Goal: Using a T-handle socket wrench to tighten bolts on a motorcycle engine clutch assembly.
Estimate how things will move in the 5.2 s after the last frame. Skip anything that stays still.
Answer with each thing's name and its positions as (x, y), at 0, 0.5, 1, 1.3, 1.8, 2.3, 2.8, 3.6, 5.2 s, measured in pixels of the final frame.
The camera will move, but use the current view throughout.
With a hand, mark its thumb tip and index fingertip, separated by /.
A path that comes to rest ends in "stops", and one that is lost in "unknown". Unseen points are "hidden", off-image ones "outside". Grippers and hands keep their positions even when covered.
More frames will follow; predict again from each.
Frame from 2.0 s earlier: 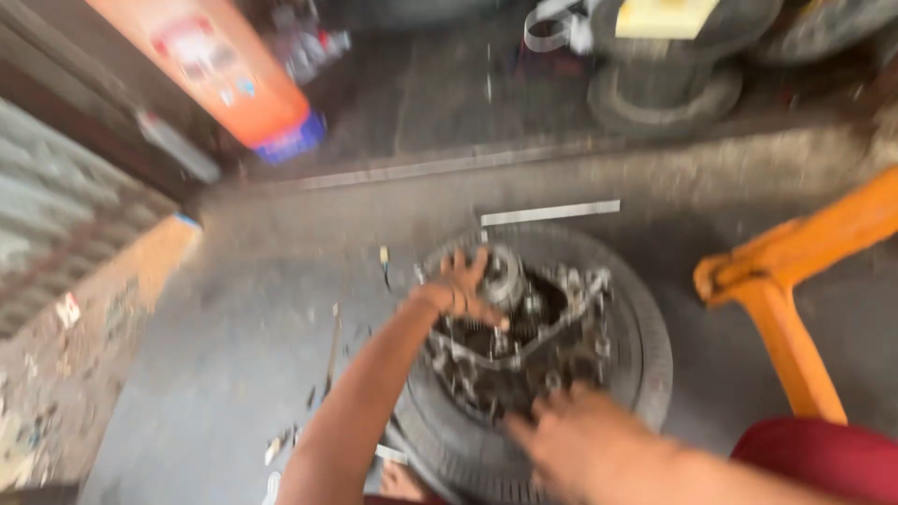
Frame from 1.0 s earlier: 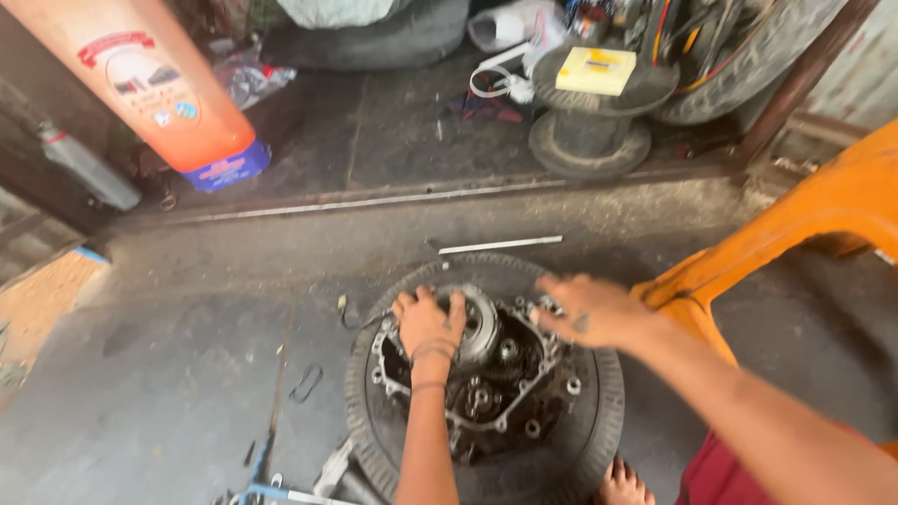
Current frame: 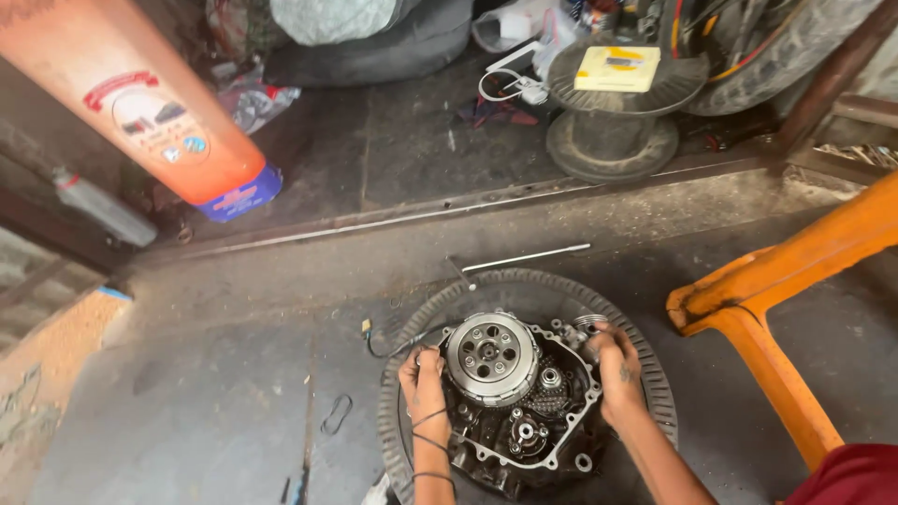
steel T-handle socket wrench: (508, 261) (508, 261) (508, 261) (508, 261) (467, 241) (470, 213) (471, 294) (443, 255) (499, 171)
open motorcycle engine with clutch assembly: (512, 400) (510, 396) (502, 380) (505, 385) (500, 352) (505, 411) stops
left hand: (429, 356)/(431, 361) (424, 384)/(428, 387) (413, 377)/(426, 393) (399, 421)/(422, 425) (410, 371)/(430, 367) (470, 303)/(451, 274) (486, 308)/(487, 329) (331, 283)/(278, 255) unknown
right hand: (596, 342)/(593, 332) (580, 310)/(581, 310) (586, 288)/(590, 277) (472, 277)/(482, 255) (474, 251)/(480, 219) (499, 221)/(512, 172) (512, 299)/(513, 240) (494, 237)/(477, 178) (474, 162)/(486, 113)

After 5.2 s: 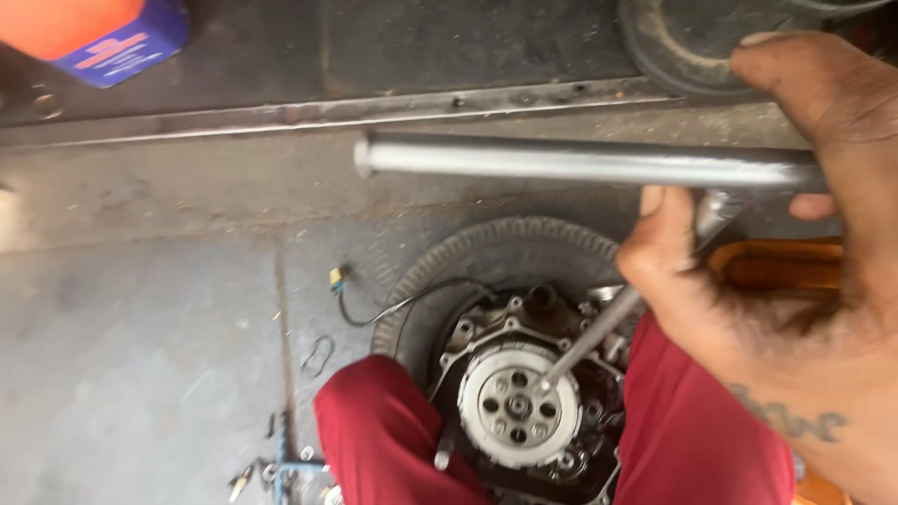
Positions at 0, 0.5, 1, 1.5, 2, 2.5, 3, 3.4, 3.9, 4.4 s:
steel T-handle socket wrench: (695, 236) outside outside outside outside outside outside outside outside outside
right hand: (645, 206)/(727, 90) outside outside outside unknown

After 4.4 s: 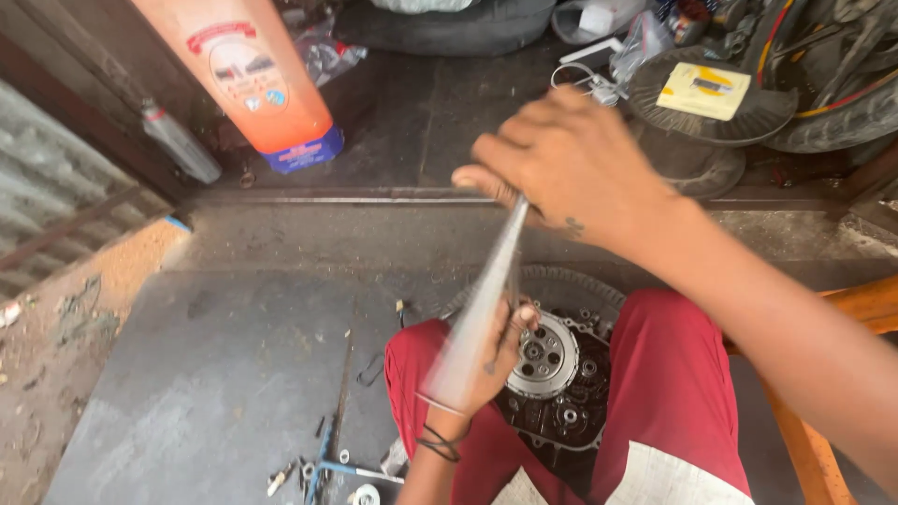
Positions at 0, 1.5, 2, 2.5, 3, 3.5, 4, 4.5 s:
steel T-handle socket wrench: (505, 260) (524, 255) (520, 245) (530, 258) (539, 253) (467, 267) (495, 281) (554, 282)
left hand: (529, 306)/(528, 312) (537, 314)/(542, 319) (495, 290)/(441, 275) (479, 248)/(449, 265) (506, 234)/(469, 265) (486, 357)/(416, 321) (540, 336)/(536, 314) (544, 349)/(546, 346)
right hand: (465, 196)/(499, 176) (570, 264)/(572, 222) (546, 219)/(577, 215) (543, 202)/(607, 217) (542, 202)/(599, 199) (412, 204)/(435, 190) (472, 178)/(529, 190) (577, 210)/(633, 219)

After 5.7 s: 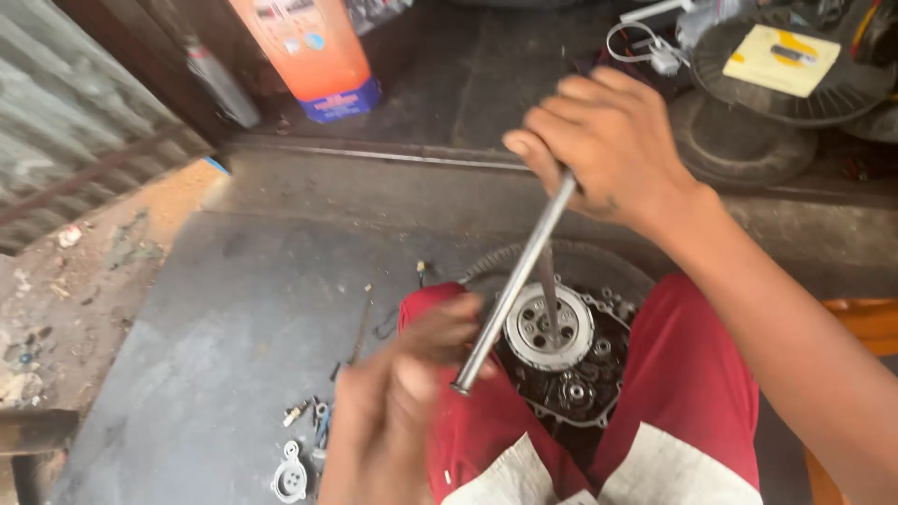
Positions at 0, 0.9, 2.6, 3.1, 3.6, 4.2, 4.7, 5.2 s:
steel T-handle socket wrench: (543, 241) (590, 222) (608, 210) (656, 165) (590, 222) (596, 116) (595, 196) (605, 203)
left hand: (499, 370)/(458, 297) (586, 290)/(586, 289) (604, 196)/(553, 158) (717, 258)/(714, 182) (643, 230)/(636, 232) (606, 238)/(586, 201) (598, 227)/(613, 210) (605, 228)/(617, 217)
right hand: (508, 141)/(544, 146) (674, 123)/(715, 161) (702, 161)/(704, 179) (626, 97)/(634, 97) (565, 111)/(522, 76) (460, 289)/(405, 187) unknown

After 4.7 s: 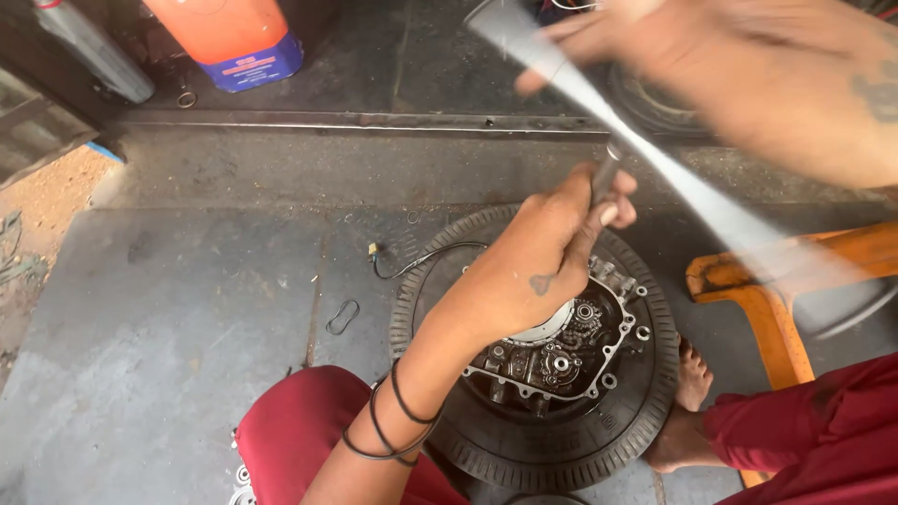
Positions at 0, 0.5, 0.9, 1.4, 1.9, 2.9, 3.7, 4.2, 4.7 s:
steel T-handle socket wrench: (606, 168) (620, 176) (616, 179) (606, 161) (597, 142) (658, 154) (599, 140) (589, 107) (531, 114)
left hand: (613, 206)/(625, 184) (619, 205)/(629, 191) (626, 214)/(619, 231) (617, 202)/(626, 195) (607, 181)/(597, 191) (625, 196)/(624, 185) (605, 204)/(606, 211) (589, 202)/(600, 183) (614, 236)/(608, 195)

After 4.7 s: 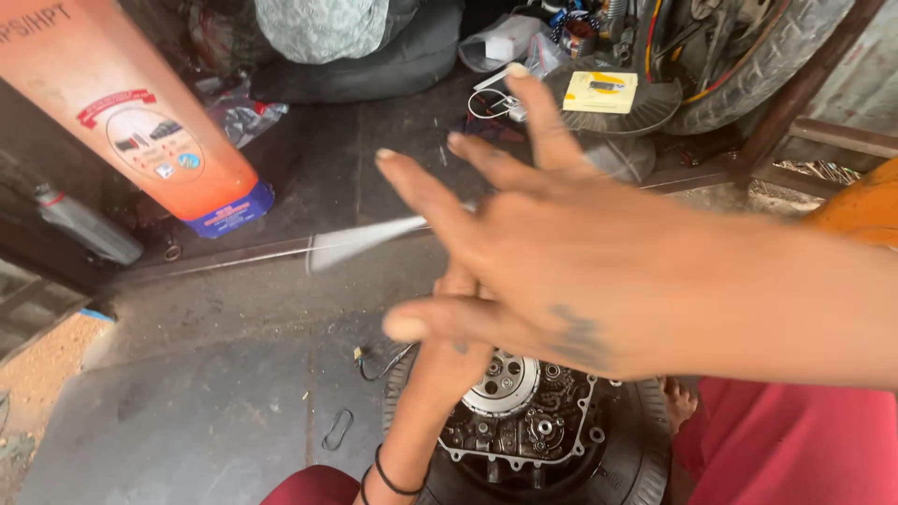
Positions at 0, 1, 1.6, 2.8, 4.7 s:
steel T-handle socket wrench: (428, 222) (476, 266) (367, 267) (398, 288) (494, 193)
left hand: (514, 301)/(505, 268) (507, 302)/(509, 298) (437, 310)/(441, 314) (433, 302)/(450, 301) (458, 325)/(470, 299)
right hand: (426, 351)/(398, 157) (525, 282)/(488, 101) (718, 148)/(654, 151) (343, 285)/(353, 171) (346, 319)/(323, 146)

